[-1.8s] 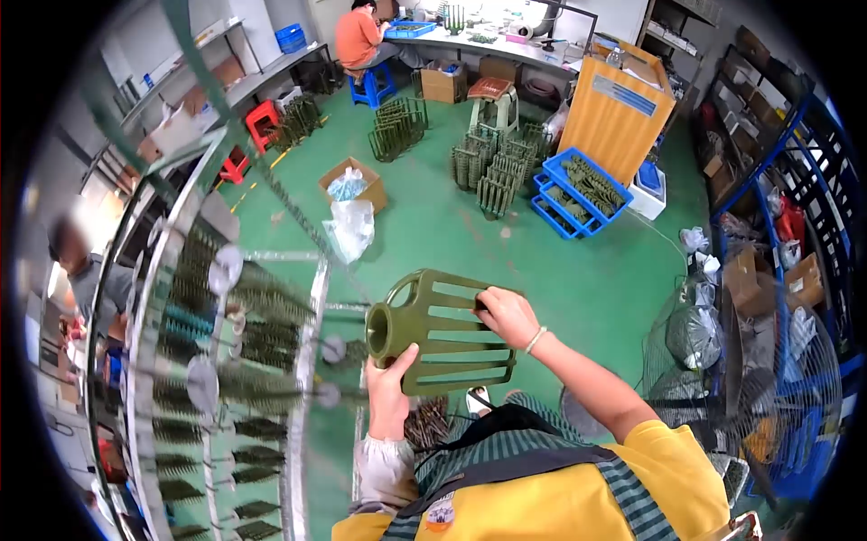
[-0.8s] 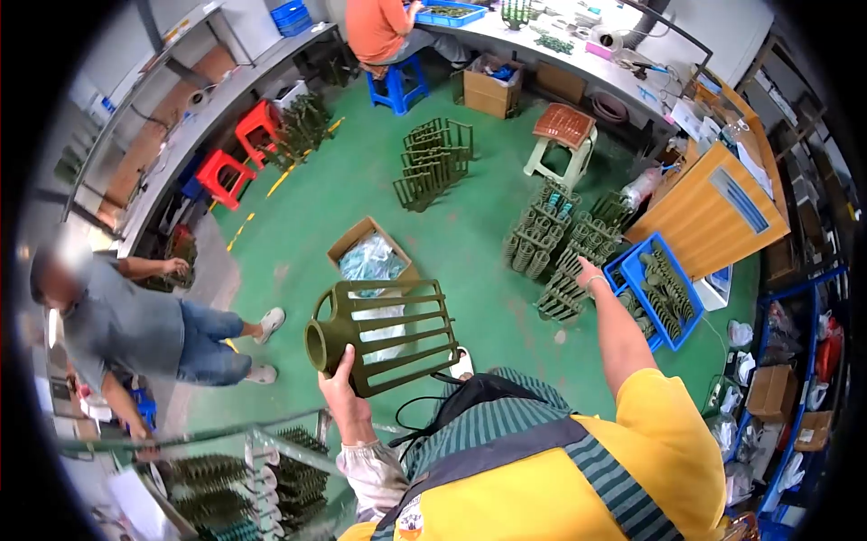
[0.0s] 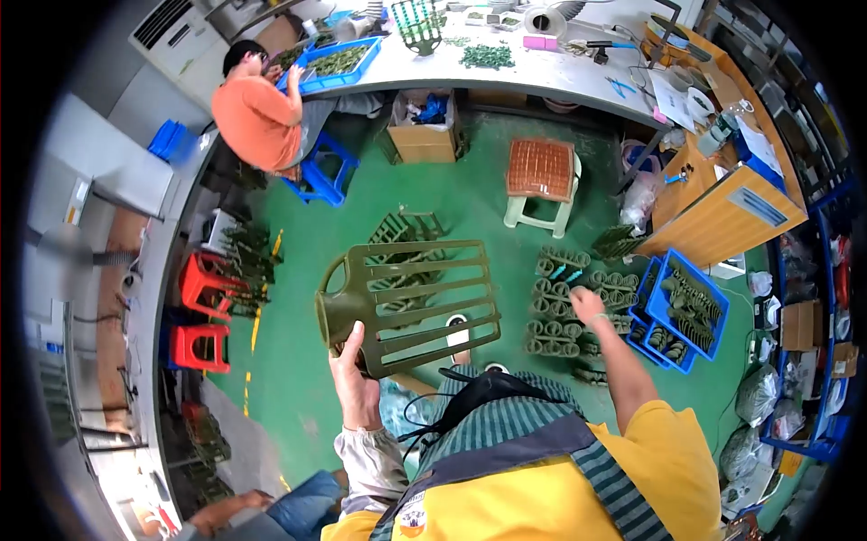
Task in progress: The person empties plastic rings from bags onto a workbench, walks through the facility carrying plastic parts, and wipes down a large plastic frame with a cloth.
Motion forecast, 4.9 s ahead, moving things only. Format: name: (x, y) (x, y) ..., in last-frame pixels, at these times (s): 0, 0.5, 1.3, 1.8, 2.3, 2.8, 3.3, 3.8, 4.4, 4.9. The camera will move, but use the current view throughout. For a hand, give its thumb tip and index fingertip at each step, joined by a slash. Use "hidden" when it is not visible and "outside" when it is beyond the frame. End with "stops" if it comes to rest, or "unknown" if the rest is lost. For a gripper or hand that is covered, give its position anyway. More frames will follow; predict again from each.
olive green slotted plastic frame: (409, 304) (415, 145) (380, 76) (387, 53) (374, 78) (402, 89) (411, 122) (466, 172) (425, 177) (390, 149)
left hand: (358, 326)/(348, 314) (392, 123)/(383, 115) (369, 54)/(357, 58) (367, 39)/(361, 43) (359, 82)/(354, 87) (406, 91)/(395, 96) (439, 113)/(425, 116) (473, 154)/(446, 159) (440, 206)/(439, 212) (433, 200)/(432, 203)
right hand: (573, 298)/(577, 298) (434, 118)/(441, 109) (382, 66)/(382, 60) (386, 41)/(387, 35) (391, 59)/(388, 57) (424, 84)/(415, 79) (437, 82)/(426, 68) (468, 151)/(456, 156) (411, 147)/(415, 148) (394, 136)/(390, 131)

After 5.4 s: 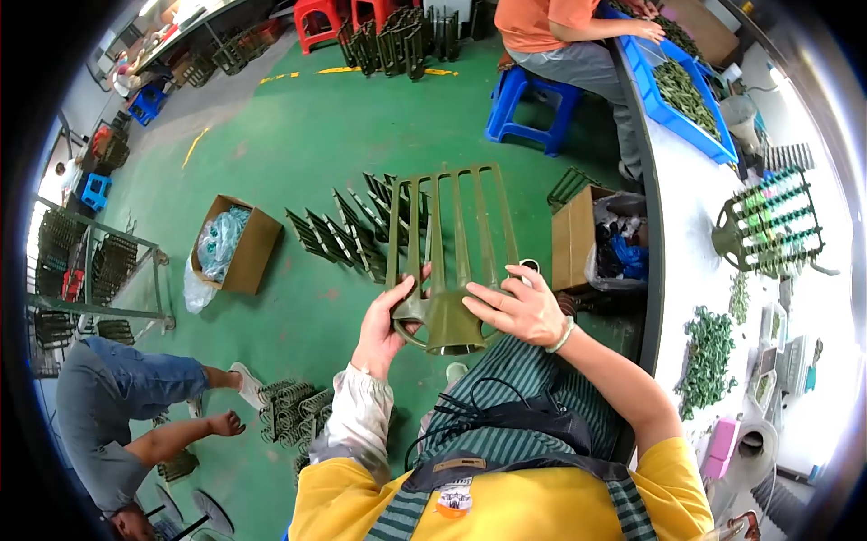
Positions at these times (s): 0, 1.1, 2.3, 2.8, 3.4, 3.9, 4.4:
olive green slotted plastic frame: (450, 257) (487, 274) (663, 497) stops
left hand: (401, 273)/(419, 268) (451, 348)/(449, 313) (699, 441)/(690, 447) (704, 435)/(707, 433) (690, 505)/(694, 509) outside outside
right hand: (502, 310)/(469, 297) (556, 285)/(563, 276) (663, 532)/(662, 524) outside outside outside outside/(662, 540)

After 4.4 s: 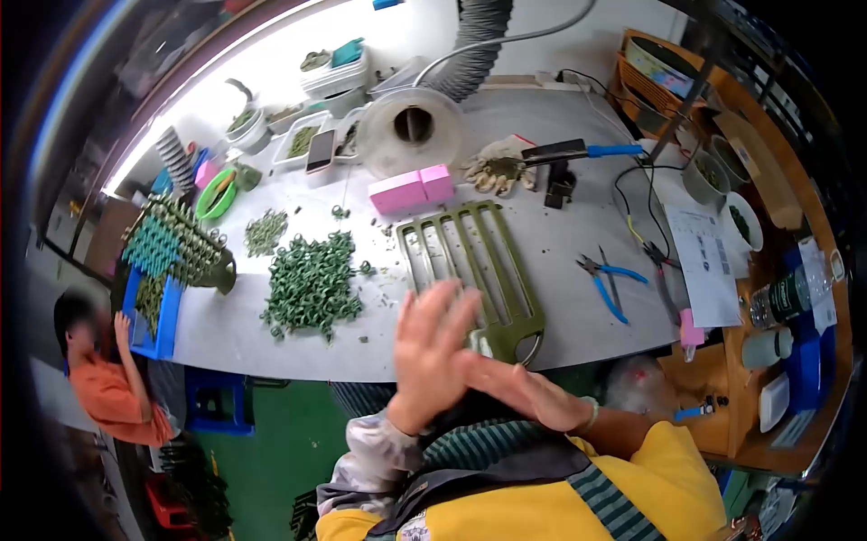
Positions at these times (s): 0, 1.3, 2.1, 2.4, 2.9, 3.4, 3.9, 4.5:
olive green slotted plastic frame: (477, 277) (451, 257) (411, 209) (411, 209) (413, 208) (459, 216) (441, 212) (422, 208)
blue-handled cutting pliers: (606, 280) (604, 272) (521, 147) (506, 137) (514, 134) (575, 299) (569, 270) (586, 273)
left hand: (488, 350)/(481, 306) (409, 288)/(408, 274) (375, 274)/(358, 235) (346, 109)/(354, 85) (388, 108)/(389, 94) (310, 193)/(314, 190) (381, 294)/(382, 233) (420, 269)/(419, 258)
right hand: (503, 370)/(461, 358) (613, 298)/(620, 266) (545, 198)/(518, 120) (527, 186)/(509, 106) (489, 169)/(487, 115) (574, 323)/(574, 289) (550, 286)/(554, 267) (478, 264)/(482, 245)

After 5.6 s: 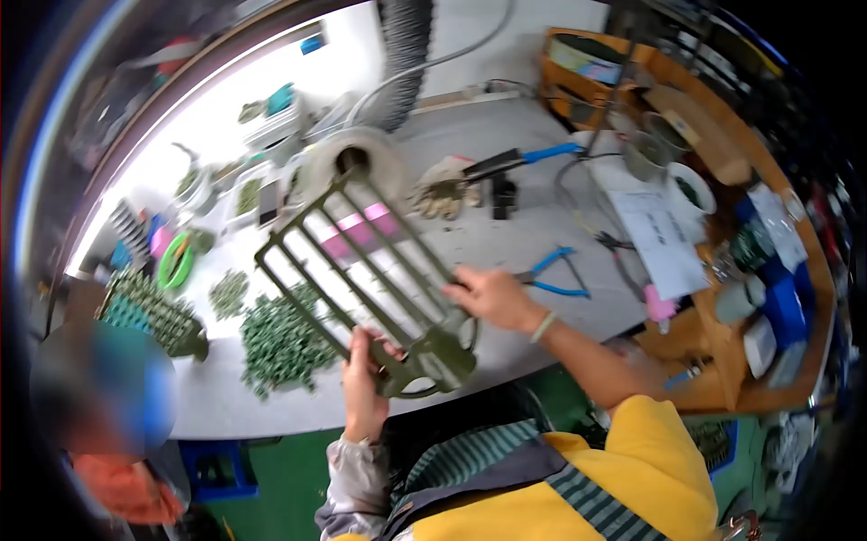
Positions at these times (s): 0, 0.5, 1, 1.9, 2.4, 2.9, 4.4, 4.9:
olive green slotted plastic frame: (377, 291) (417, 318) (413, 315) (423, 318) (423, 318) (423, 318) (429, 336) (410, 316)
left hand: (357, 332)/(379, 337) (379, 347)/(364, 332) (448, 401)/(427, 360) (316, 425)/(313, 405) (392, 461)/(376, 441) (366, 492)/(360, 480) (392, 387)/(403, 377) (376, 377)/(391, 367)
right hand: (451, 288)/(459, 282) (471, 308)/(477, 292) (441, 331)/(442, 322) (423, 446)/(381, 440) (509, 410)/(508, 390) (568, 414)/(559, 405) (324, 306)/(310, 279) (207, 177)/(206, 167)

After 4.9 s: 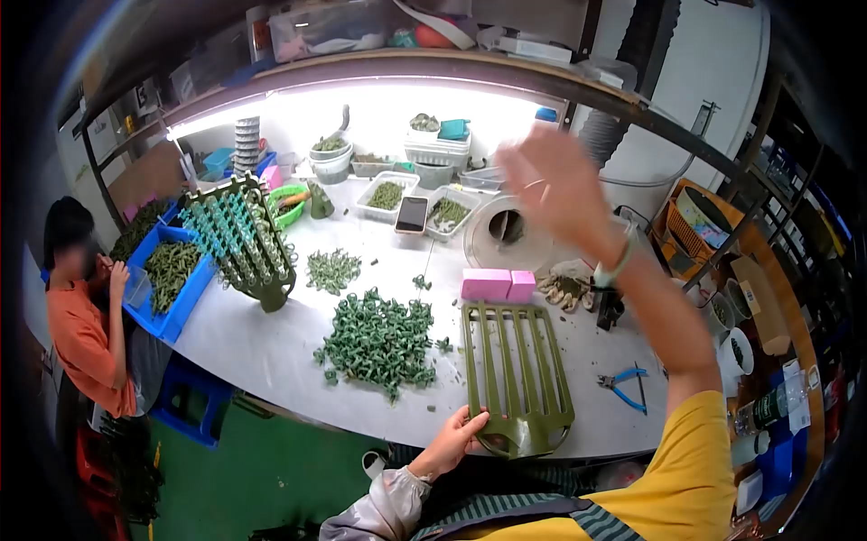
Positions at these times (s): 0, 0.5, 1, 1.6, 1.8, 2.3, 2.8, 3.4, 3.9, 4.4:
olive green slotted plastic frame: (515, 376) (515, 372) (511, 367) (510, 368) (513, 379) (514, 369) (512, 371) (514, 375) (520, 379) (543, 374)
white wiping cloth: hidden hidden hidden (486, 361) (483, 336) (506, 382) (535, 395) (566, 390) (560, 406) (505, 397)
left hand: (483, 415)/(493, 412) (479, 407)/(486, 404) (482, 406)/(487, 404) (491, 422)/(484, 393) (492, 426)/(486, 399) (490, 427)/(485, 402) (493, 423)/(488, 397) (494, 424)/(487, 397) (472, 402)/(485, 397) (510, 399)/(537, 384)
right hand: (504, 181)/(506, 172) (464, 8)/(464, 7) outside (486, 410)/(471, 387) (473, 375)/(462, 353) (505, 421)/(489, 396) (535, 433)/(522, 406) (546, 437)/(549, 401) (546, 449)/(537, 422) (514, 414)/(506, 398)

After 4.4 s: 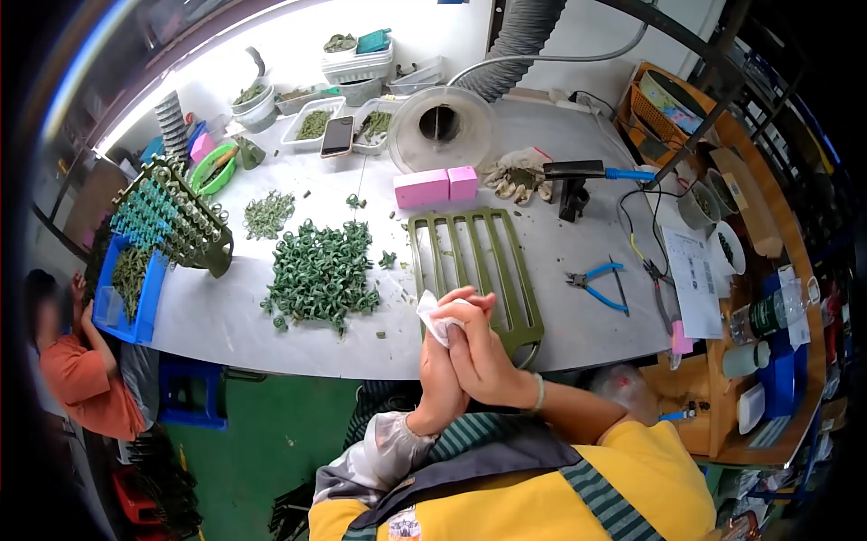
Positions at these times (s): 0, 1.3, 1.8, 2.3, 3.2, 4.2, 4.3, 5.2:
olive green slotted plastic frame: (477, 281) (472, 289) (478, 276) (488, 292) (475, 293) (467, 293) (469, 297) (474, 296)
white wiping cloth: (433, 315) (491, 205) (616, 219) (508, 297) (464, 213) (427, 208) (411, 228) (492, 313)
left hand: (439, 317)/(473, 294) (449, 362)/(443, 336) (521, 376)/(505, 324) (491, 393)/(494, 355) (467, 393)/(473, 359) (463, 393)/(468, 360) (464, 394)/(464, 359) (472, 396)/(460, 377)
right hand: (449, 335)/(433, 317) (496, 209)/(497, 204) (613, 214)/(610, 206) (517, 296)/(511, 291) (473, 215)/(469, 210) (435, 213)/(433, 210) (425, 229)/(422, 227) (510, 319)/(503, 313)

